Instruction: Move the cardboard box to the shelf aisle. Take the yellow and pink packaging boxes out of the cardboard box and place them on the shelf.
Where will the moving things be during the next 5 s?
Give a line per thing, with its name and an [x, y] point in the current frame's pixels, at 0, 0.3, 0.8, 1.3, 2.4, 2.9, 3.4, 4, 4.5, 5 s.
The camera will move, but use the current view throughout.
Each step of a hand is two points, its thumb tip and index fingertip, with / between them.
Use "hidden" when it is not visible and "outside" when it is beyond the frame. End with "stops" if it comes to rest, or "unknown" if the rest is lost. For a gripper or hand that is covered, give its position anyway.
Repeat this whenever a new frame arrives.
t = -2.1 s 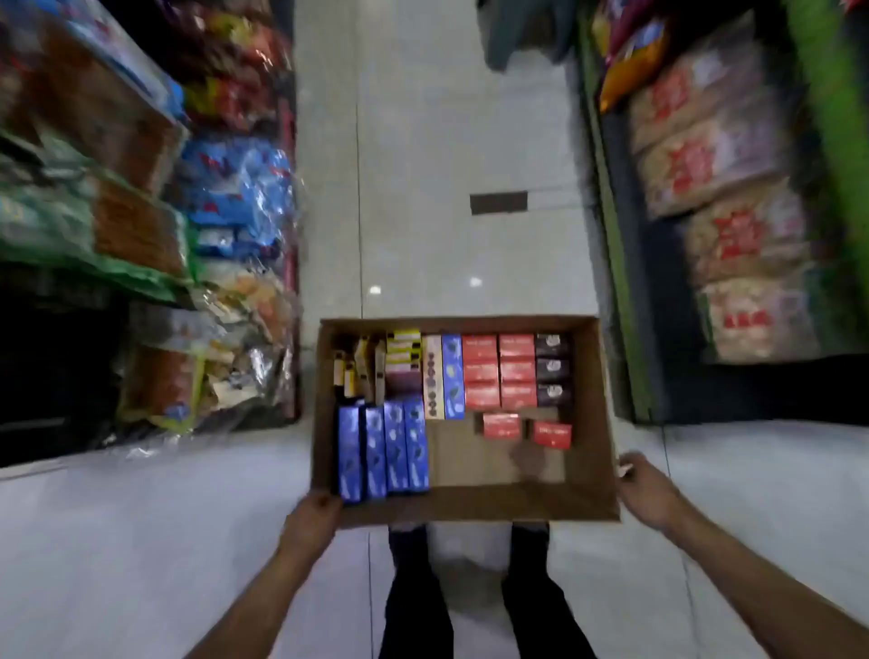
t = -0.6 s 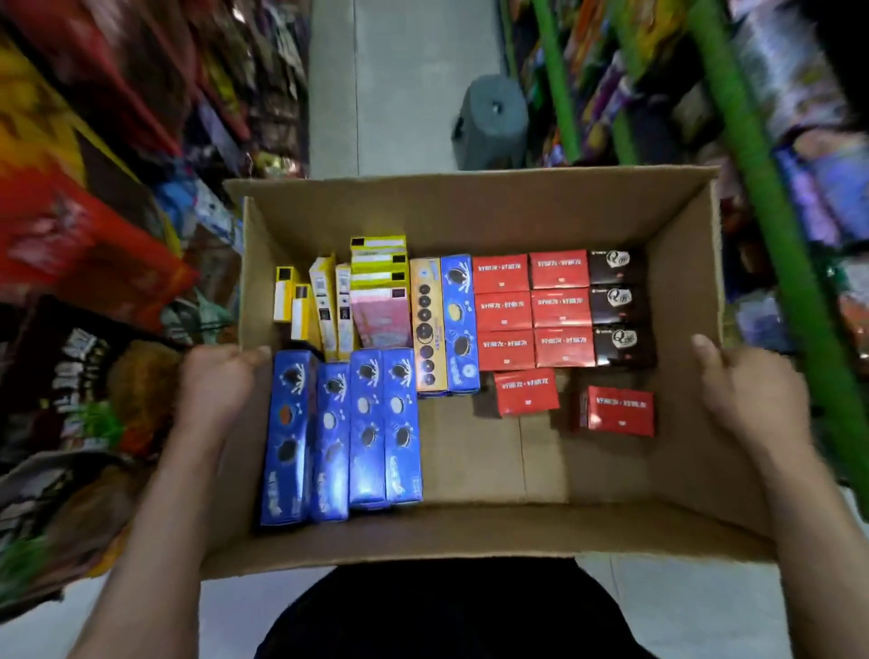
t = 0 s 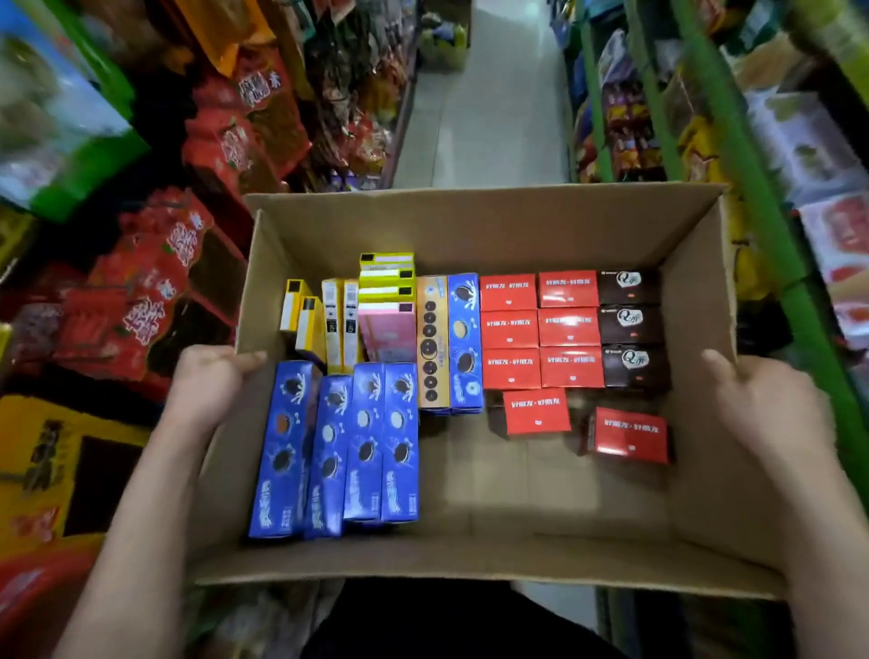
open cardboard box: [486, 387] [468, 223] [489, 64] outside outside outside outside [466, 46] [448, 77] [448, 82]
blue Oreo box: [284, 448] [312, 254] [377, 57] outside outside outside outside [475, 45] [458, 83] [459, 84]
stack of yellow and pink boxes: [387, 312] [391, 178] [434, 30] outside outside outside outside [442, 62] [429, 96] [429, 95]
left hand: [266, 352]/[251, 373] [298, 196]/[285, 206] [368, 31]/[363, 41] outside outside outside outside [459, 61]/[463, 62] [443, 92]/[448, 100] [446, 84]/[445, 89]
right hand: [707, 351]/[722, 383] [642, 164]/[659, 198] [614, 11]/[623, 42] outside outside outside outside [462, 2]/[467, 4] [452, 35]/[454, 36] [458, 46]/[453, 50]

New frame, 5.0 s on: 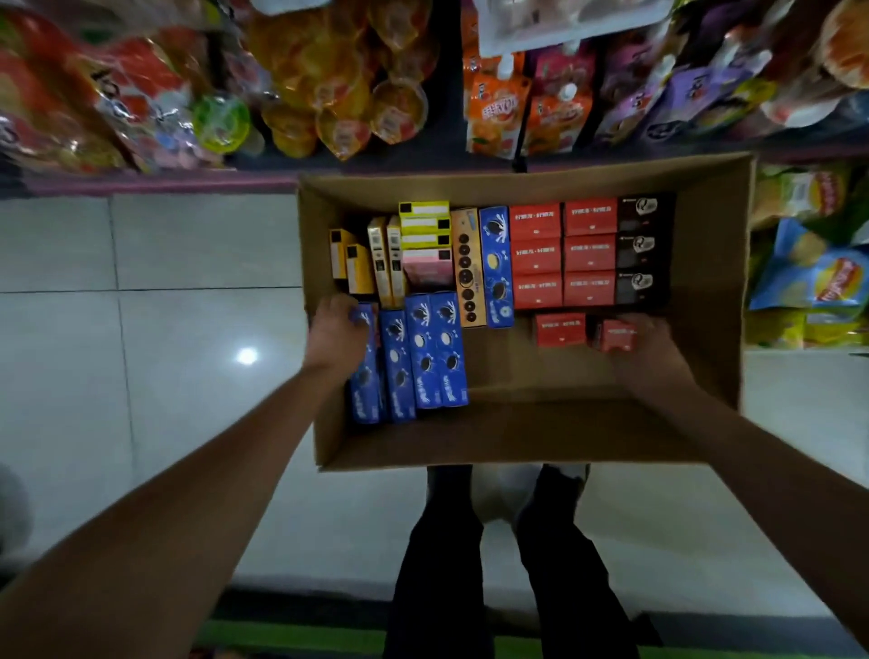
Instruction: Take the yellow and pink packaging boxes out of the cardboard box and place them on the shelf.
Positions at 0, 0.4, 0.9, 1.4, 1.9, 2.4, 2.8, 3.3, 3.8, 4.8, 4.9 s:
blue Oreo box: [364, 364] [364, 357] [380, 360] [405, 366] stops
stack of yellow and pink boxes: [426, 253] [426, 253] [426, 253] [426, 253] [426, 253] [423, 254] [425, 283] [427, 288] [424, 290] [443, 299] [444, 298]
left hand: [354, 322]/[355, 314] [371, 338]/[361, 346] [371, 347]/[373, 353] [382, 347]/[365, 345] [389, 299]/[378, 282] [405, 261]/[388, 227] [388, 266]/[378, 230] [402, 238]/[366, 206] [407, 242]/[396, 229] [414, 253]/[399, 243] [409, 253]/[386, 240]
right hand: [610, 348]/[611, 324] [472, 360]/[471, 354] [462, 351]/[464, 361] [463, 347]/[465, 356] [475, 319]/[473, 313] [424, 282]/[418, 226] [445, 311]/[426, 268] [447, 308]/[422, 264] [443, 313]/[428, 263] [461, 318]/[444, 271] [461, 316]/[445, 267]

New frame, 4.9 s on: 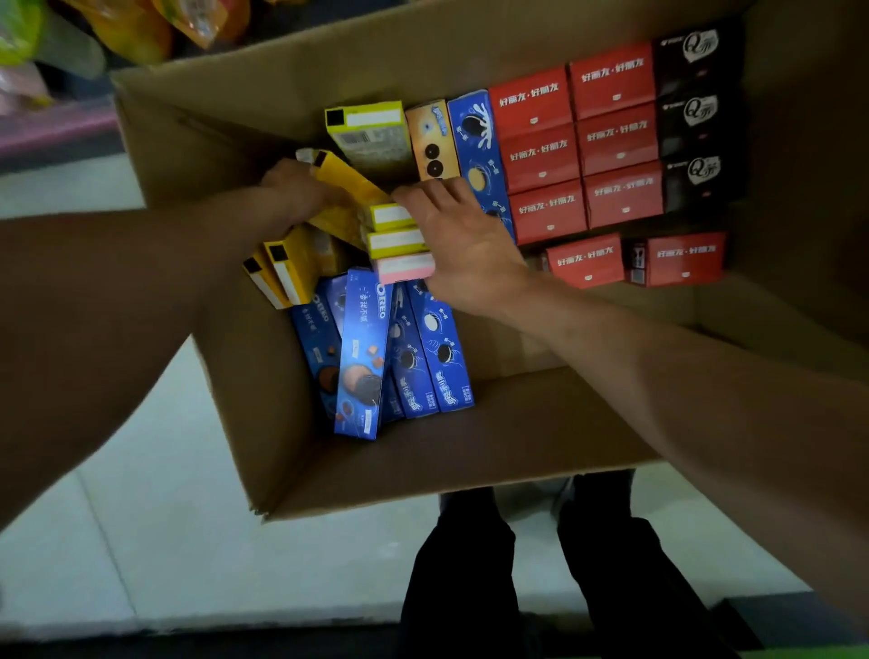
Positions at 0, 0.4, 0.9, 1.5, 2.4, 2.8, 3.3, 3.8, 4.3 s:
stack of yellow and pink boxes: [405, 243] [479, 226] hidden hidden hidden hidden hidden hidden hidden
yellow Pejoy box: [346, 197] [328, 189] hidden hidden hidden hidden hidden hidden hidden
left hand: [353, 191]/[321, 180] [318, 207]/[283, 213] unknown
right hand: [436, 267]/[398, 195] [521, 297]/[500, 131] unknown

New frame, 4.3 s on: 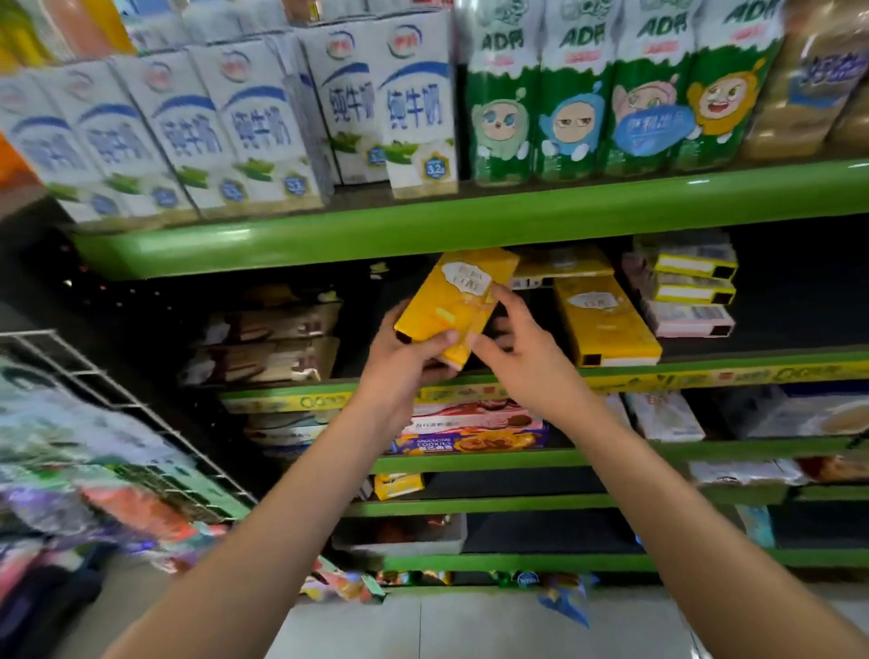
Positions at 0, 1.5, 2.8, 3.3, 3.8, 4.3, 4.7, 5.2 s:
yellow Pejoy box: [456, 302] [424, 309] stops
yellow Pejoy box: [606, 319] [606, 319] [606, 319] [606, 319] [606, 319] [606, 319] [593, 316] [545, 326]
left hand: [454, 335]/[421, 304] [416, 336]/[410, 308] stops
right hand: [467, 334]/[485, 280] [446, 349]/[450, 312] [449, 351]/[461, 302] [446, 351]/[459, 304] [446, 351]/[458, 305] [444, 348]/[458, 307] [586, 328]/[621, 307] [561, 310]/[587, 289]

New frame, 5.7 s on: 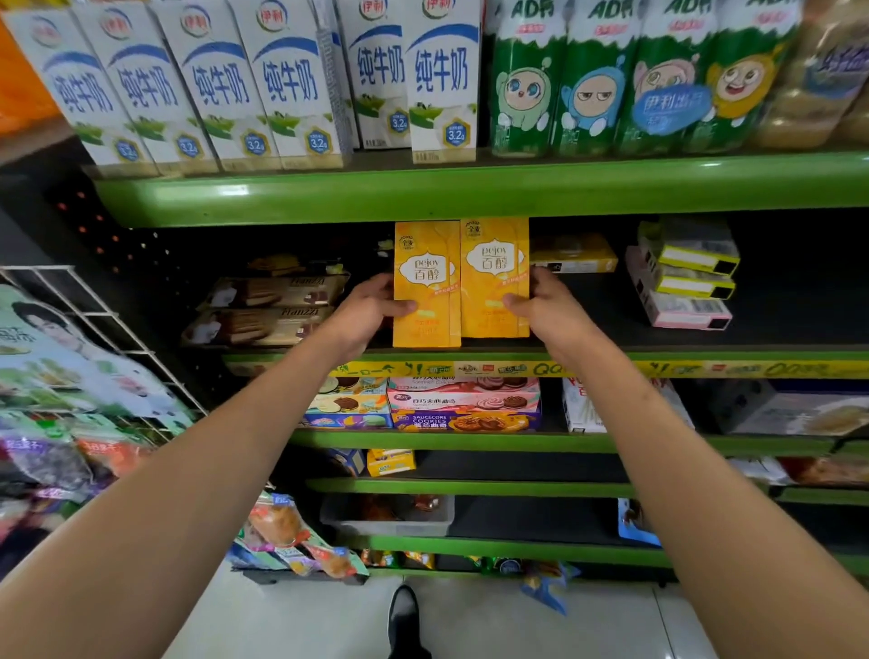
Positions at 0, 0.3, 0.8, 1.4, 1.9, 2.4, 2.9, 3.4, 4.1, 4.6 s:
yellow Pejoy box: [426, 284] [422, 281] [420, 285] [423, 288] [422, 287] [419, 287] [420, 287] [419, 306] [371, 354] [273, 356]
yellow Pejoy box: [494, 277] [492, 281] [492, 281] [492, 281] [493, 281] [493, 281] [493, 280] [495, 277] [416, 290] [370, 294]
left hand: [412, 310]/[414, 281] [414, 308]/[408, 277] [408, 308]/[409, 277] [410, 308]/[410, 279] [410, 307]/[410, 278] [408, 307]/[411, 278] [409, 307]/[412, 279] [405, 305]/[411, 280] [395, 299]/[396, 273] [289, 302]/[297, 289]
right hand: [501, 299]/[507, 273] [501, 305]/[501, 277] [503, 312]/[502, 286] [503, 312]/[505, 285] [503, 312]/[503, 285] [503, 312]/[503, 284] [501, 310]/[501, 286] [507, 280]/[503, 269] [429, 290]/[442, 278] [376, 289]/[393, 271]

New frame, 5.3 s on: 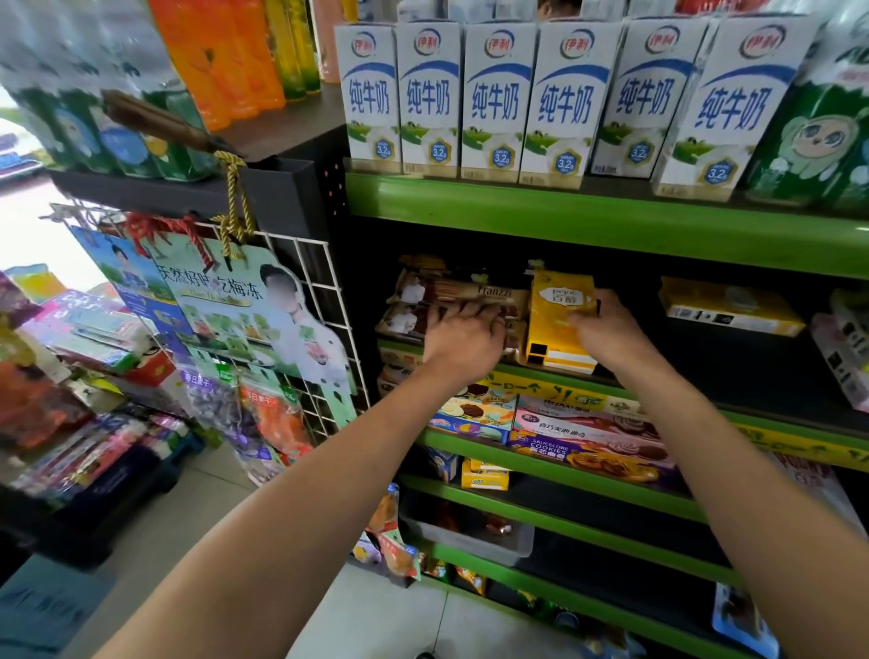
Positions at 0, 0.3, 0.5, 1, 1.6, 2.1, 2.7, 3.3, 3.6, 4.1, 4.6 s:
yellow Pejoy box: [562, 314] [578, 320] [578, 318] [577, 318] [578, 319] [580, 318] [582, 319] [576, 327] stops
left hand: [494, 321]/[494, 305] [514, 326]/[511, 311] [498, 293]/[490, 284] [475, 271]/[462, 264] [505, 285]/[496, 267] [506, 283]/[498, 266] [557, 292]/[556, 275] [599, 282]/[587, 278] [600, 282]/[585, 279] [607, 278]/[596, 271] [610, 274]/[610, 274]
right hand: [569, 310]/[591, 286] [585, 311]/[608, 289] [586, 310]/[614, 297] [590, 311]/[610, 306] [591, 313]/[603, 308] [603, 315]/[610, 306] [604, 313]/[614, 303] [608, 319]/[614, 309] [601, 317]/[608, 309] [602, 312]/[612, 306] [667, 312]/[691, 282]

